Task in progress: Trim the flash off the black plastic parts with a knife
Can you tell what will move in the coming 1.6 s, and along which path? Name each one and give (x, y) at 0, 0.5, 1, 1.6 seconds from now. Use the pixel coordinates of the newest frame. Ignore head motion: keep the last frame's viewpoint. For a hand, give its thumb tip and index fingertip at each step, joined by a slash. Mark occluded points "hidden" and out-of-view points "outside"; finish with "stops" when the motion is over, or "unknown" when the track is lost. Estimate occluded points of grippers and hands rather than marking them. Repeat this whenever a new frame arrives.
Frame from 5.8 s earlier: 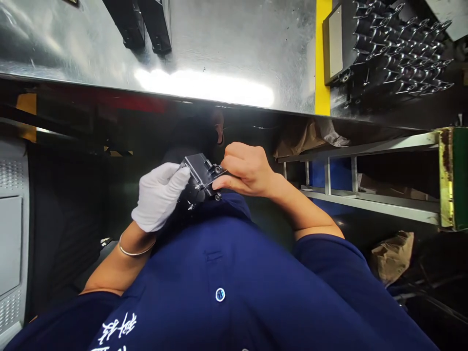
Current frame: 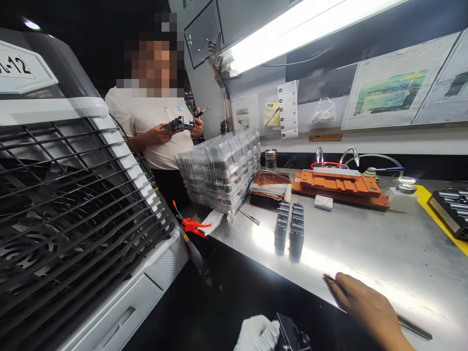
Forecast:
left hand: (275, 321)/(277, 333) (280, 323)/(281, 338) (282, 323)/(283, 339) (283, 327)/(283, 341)

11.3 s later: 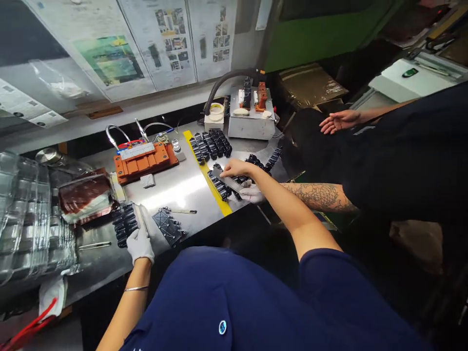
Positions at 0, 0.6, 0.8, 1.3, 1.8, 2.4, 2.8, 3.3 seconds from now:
flat silver strip: (229, 181) (117, 217) (100, 232) (102, 246) (121, 263) outside outside outside
right hand: (218, 176)/(229, 175) (112, 210)/(123, 213) (102, 220)/(102, 207) (117, 226)/(120, 215) (135, 238)/(131, 232) (59, 349)/outside (52, 337)/outside (56, 315)/(30, 337)

